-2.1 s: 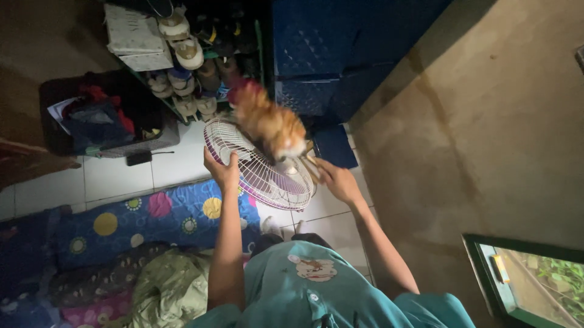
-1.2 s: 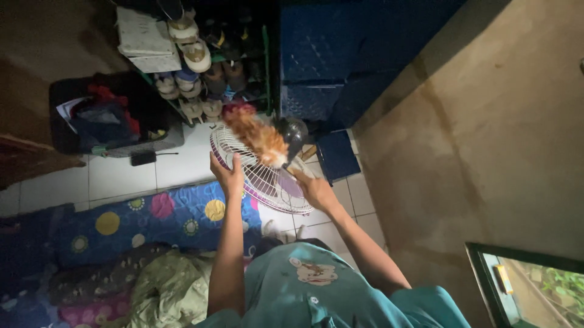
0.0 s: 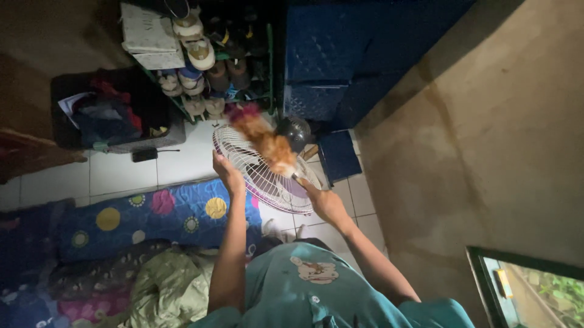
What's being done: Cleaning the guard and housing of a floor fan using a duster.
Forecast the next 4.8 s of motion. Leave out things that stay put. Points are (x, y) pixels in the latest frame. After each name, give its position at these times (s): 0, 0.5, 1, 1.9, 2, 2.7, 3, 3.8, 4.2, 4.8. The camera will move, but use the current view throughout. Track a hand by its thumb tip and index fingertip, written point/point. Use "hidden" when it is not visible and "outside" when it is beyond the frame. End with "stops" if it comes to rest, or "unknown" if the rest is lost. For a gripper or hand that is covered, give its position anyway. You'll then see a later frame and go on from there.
orange feather duster with pink tip: (269, 148) (268, 144) (267, 143) (309, 118) (308, 119) (303, 140) (308, 139) (302, 149) (303, 152) (296, 151)
floor fan with white wire guard and black motor housing: (269, 166) (268, 166) (269, 168) (271, 168) (272, 169) (267, 163) (268, 160) (251, 166) (242, 166) (240, 160)
left hand: (221, 155)/(213, 148) (223, 157)/(215, 151) (238, 159)/(216, 157) (257, 163)/(234, 149) (253, 163)/(234, 150) (266, 149)/(247, 125) (305, 136)/(288, 106) (276, 145)/(263, 117) (269, 149)/(257, 121) (276, 147)/(268, 118)
right hand: (307, 194)/(300, 177) (306, 191)/(300, 176) (305, 181)/(298, 166) (338, 166)/(334, 153) (339, 167)/(336, 154) (325, 176)/(323, 168) (324, 178)/(322, 166) (316, 182)/(313, 173) (320, 182)/(316, 174) (324, 172)/(321, 168)

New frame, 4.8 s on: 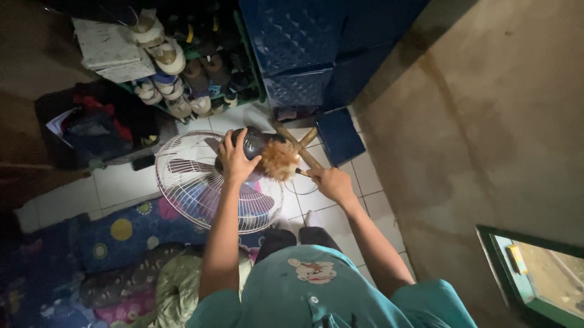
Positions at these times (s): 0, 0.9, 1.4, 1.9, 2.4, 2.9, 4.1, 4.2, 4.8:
orange feather duster with pink tip: (280, 159) (296, 155) (302, 163) (298, 169) (296, 177) (302, 193) (211, 180) (205, 179) (241, 169)
floor fan with white wire guard and black motor housing: (222, 179) (228, 181) (231, 178) (248, 176) (248, 175) (249, 180) (254, 188) (251, 187) (253, 181)
left hand: (259, 157)/(245, 129) (267, 161)/(253, 132) (270, 157)/(257, 128) (275, 161)/(263, 131) (234, 181)/(198, 175) (240, 190)/(206, 184) (245, 195)/(202, 193) (243, 197)/(226, 191) (212, 174)/(195, 179)
right hand: (313, 179)/(310, 174) (308, 186)/(303, 172) (317, 192)/(318, 184) (318, 200)/(313, 189) (318, 216)/(313, 204) (334, 234)/(329, 225) (277, 222)/(265, 207) (269, 221)/(267, 213) (286, 210)/(278, 197)

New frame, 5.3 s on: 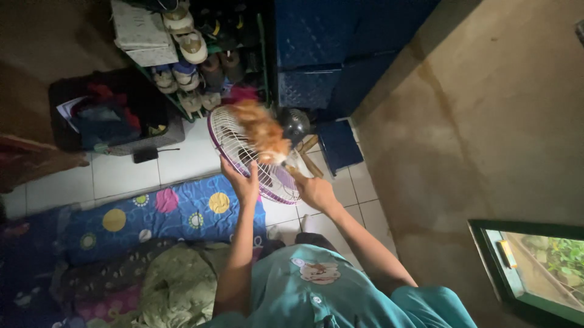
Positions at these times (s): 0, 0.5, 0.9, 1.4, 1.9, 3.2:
left hand: (255, 161)/(220, 154) (258, 166)/(223, 161) (262, 172)/(224, 167) (228, 146)/(211, 152) (257, 174)/(226, 167) (264, 180)/(230, 170)

